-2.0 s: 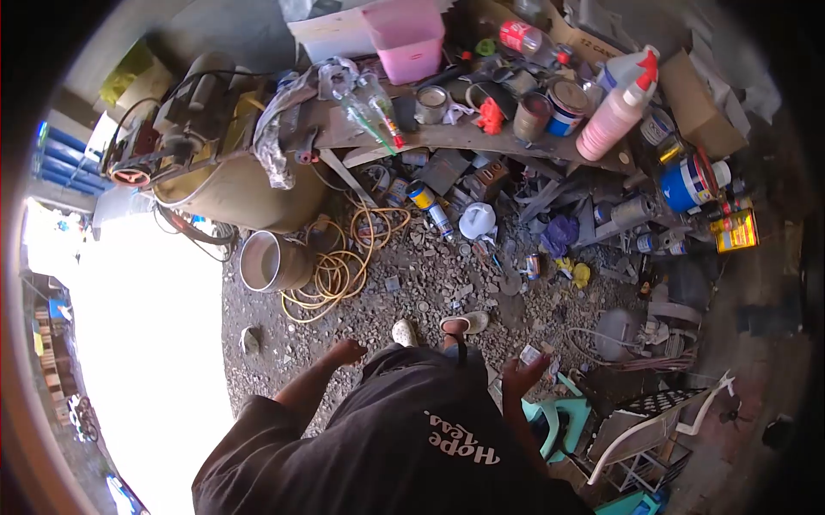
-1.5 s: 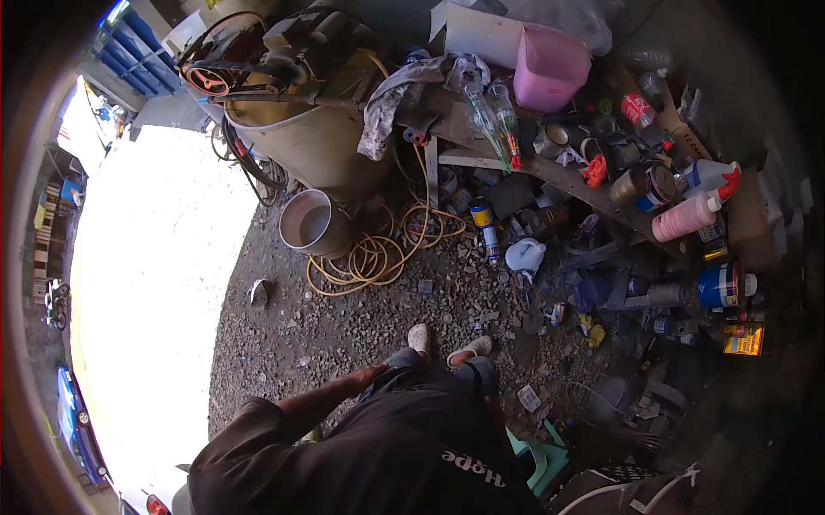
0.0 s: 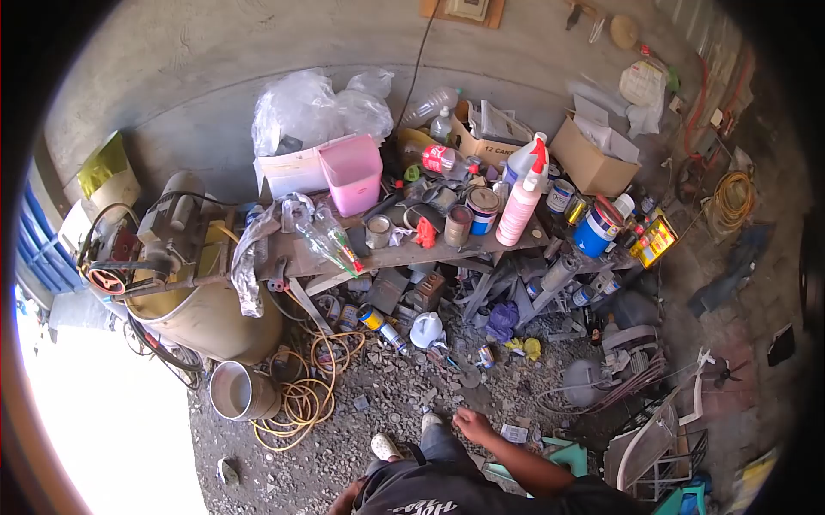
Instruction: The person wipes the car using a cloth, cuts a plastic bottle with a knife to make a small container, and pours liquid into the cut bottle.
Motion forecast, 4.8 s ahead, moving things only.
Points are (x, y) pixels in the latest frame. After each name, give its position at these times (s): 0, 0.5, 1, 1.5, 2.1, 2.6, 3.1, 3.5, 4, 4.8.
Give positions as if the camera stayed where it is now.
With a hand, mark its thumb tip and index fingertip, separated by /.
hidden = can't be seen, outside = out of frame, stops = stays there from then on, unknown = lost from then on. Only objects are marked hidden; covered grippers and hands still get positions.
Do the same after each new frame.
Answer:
left hand: (371, 486)/(376, 478) (394, 464)/(396, 461) (433, 437)/(431, 433) (450, 405)/(435, 413) (423, 354)/(413, 361) (399, 312)/(390, 322) (407, 277)/(401, 282) (414, 260)/(410, 261) (417, 270)/(409, 273) (413, 269)/(410, 267)
right hand: (452, 417)/(457, 413) (465, 428)/(476, 415) (491, 399)/(493, 396) (493, 400)/(490, 405) (498, 397)/(499, 400) (473, 360)/(475, 362) (521, 406)/(519, 407) (468, 364)/(468, 367) (463, 374)/(465, 380) (467, 367)/(470, 369)

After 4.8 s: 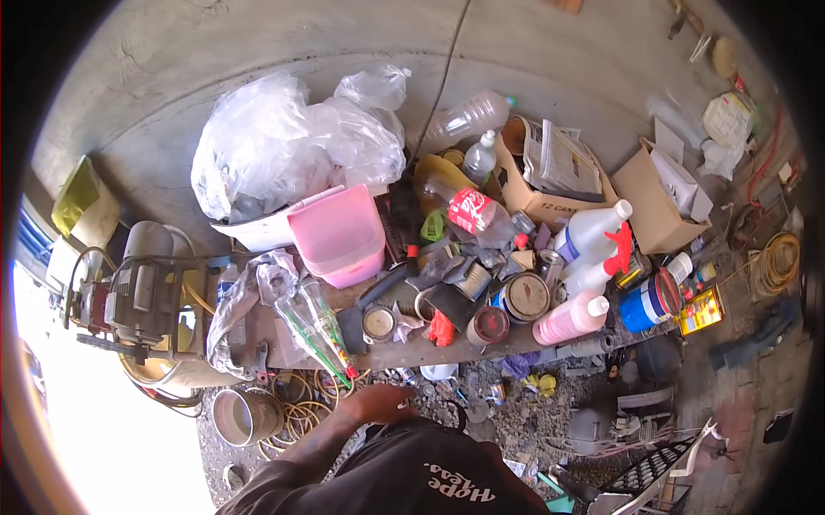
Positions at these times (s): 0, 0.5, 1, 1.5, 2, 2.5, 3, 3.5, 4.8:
left hand: (416, 412)/(416, 393) (416, 416)/(417, 395) (415, 417)/(414, 397) (411, 418)/(402, 405) (393, 421)/(385, 411) (418, 429)/(411, 413) (381, 433)/(374, 436) (409, 487)/(407, 484) outside
right hand: (470, 452)/(474, 450) (472, 443)/(474, 443) (471, 444)/(472, 441) (476, 437)/(476, 438) (476, 437)/(477, 437) (474, 442)/(475, 444) (482, 474)/(481, 471) (510, 494)/(508, 496) (449, 447)/(451, 431)

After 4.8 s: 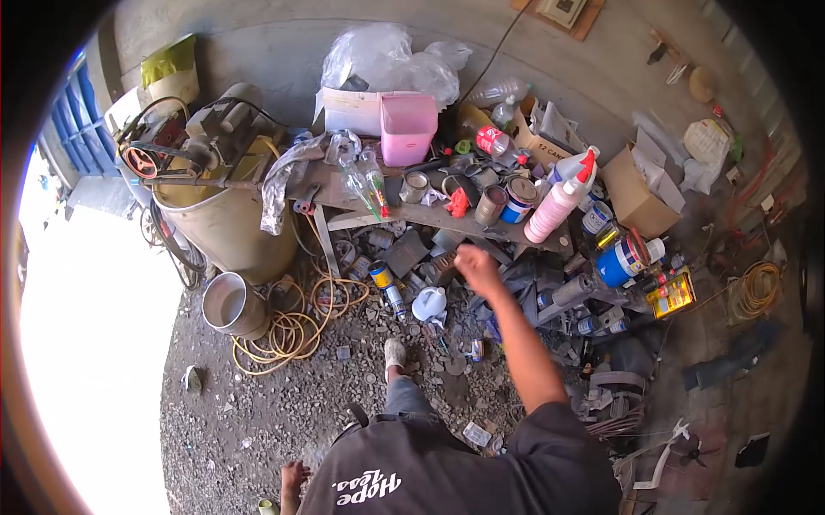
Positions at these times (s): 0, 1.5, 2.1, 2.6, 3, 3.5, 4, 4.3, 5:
clear plastic Coca-Cola bottle with red label: (498, 144) (466, 245) (438, 366) (536, 373) (542, 411) (524, 489) (479, 465) (472, 481) (462, 475)
left hand: (302, 461)/(303, 461) (442, 225)/(454, 156) (433, 370)/(461, 358) (542, 464)/(545, 454) (510, 494)/(527, 490) (484, 484)/(519, 450) (442, 394)/(453, 415) (445, 407)/(453, 426) outside
right hand: (456, 262)/(459, 254) (548, 244)/(531, 205) (513, 446)/(531, 430) (563, 504)/(574, 493) outside/(569, 514) (487, 479)/(506, 465) (419, 444)/(437, 423) (415, 476)/(433, 453) outside

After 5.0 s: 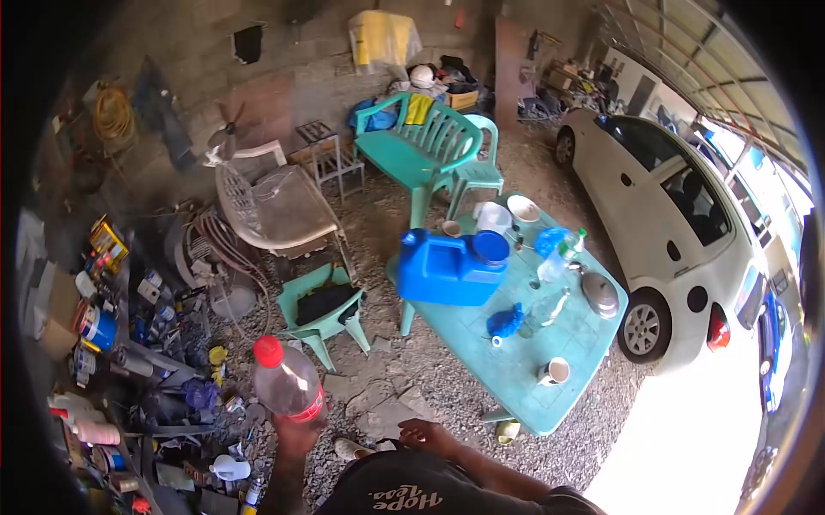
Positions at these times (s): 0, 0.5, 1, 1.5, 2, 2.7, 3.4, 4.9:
clear plastic Coca-Cola bottle with red label: (290, 386) (424, 416) (381, 484) (398, 506) (327, 475) (167, 400) (108, 378) (95, 354)
left hand: (274, 398)/(306, 388) (423, 449)/(418, 435) outside/(379, 506) outside outside/(331, 494) (190, 448)/(192, 439) (87, 409)/(95, 407) (73, 383)/(78, 376)
right hand: (402, 440)/(400, 428) (458, 457)/(449, 444) (461, 499)/(449, 497) outside (376, 466)/(355, 456) (201, 403)/(193, 386) (119, 356)/(104, 367) (103, 328)/(111, 343)

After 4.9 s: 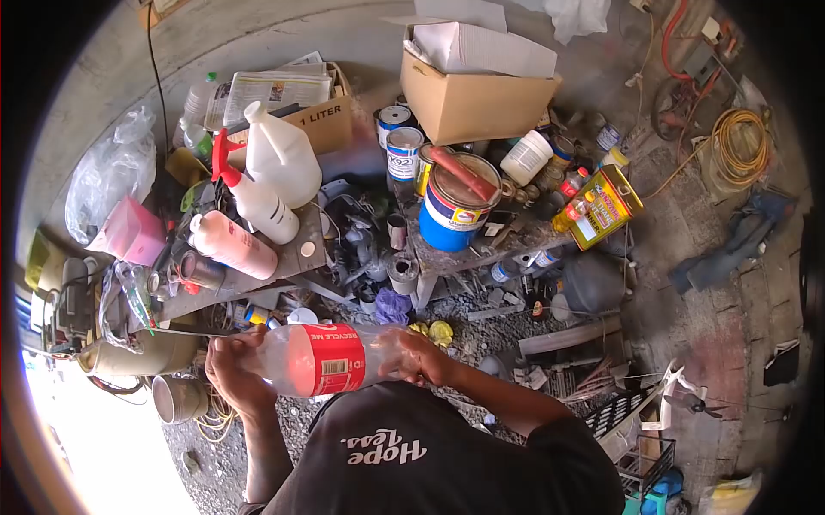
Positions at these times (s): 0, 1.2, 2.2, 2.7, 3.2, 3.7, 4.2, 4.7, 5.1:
clear plastic Coca-Cola bottle with red label: (322, 359) (255, 426) (153, 336) (151, 339) (160, 452) outside outside stops
knife: hidden hidden (251, 346) (163, 311) (160, 381) outside outside outside outside
left hand: (213, 340)/(245, 335) (269, 458)/(241, 436) (163, 366)/(142, 332) (157, 366)/(143, 339) (169, 461)/(172, 467) outside outside outside outside
right hand: (404, 332)/(384, 335) (490, 234)/(501, 222) (256, 363)/(265, 368) (165, 320)/(172, 315) (164, 384)/(169, 381) (186, 511)/(187, 508) outside outside outside

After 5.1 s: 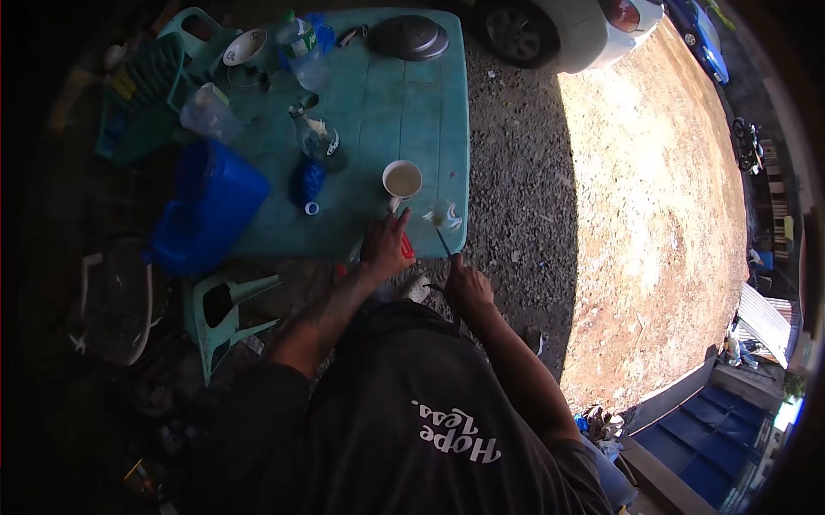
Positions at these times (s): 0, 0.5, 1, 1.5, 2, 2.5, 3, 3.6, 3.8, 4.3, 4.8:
clear plastic Coca-Cola bottle with red label: (406, 241) (401, 244) (397, 245) (395, 248) (400, 243) (404, 236) (402, 235) (402, 233) (403, 235) (409, 242) (399, 226)
knife: (446, 246) (440, 233) (433, 235) (435, 239) (441, 240) (439, 237) (441, 243) (437, 239) (440, 244) stops
right hand: (454, 276)/(459, 265) (453, 257)/(460, 256) (445, 250)/(457, 256) (445, 258)/(460, 260) (452, 264)/(456, 262) (443, 263)/(446, 262) (445, 266)/(445, 265) (441, 263)/(444, 262) (441, 271)/(441, 271) (436, 271)/(440, 268) (453, 276)/(454, 274)

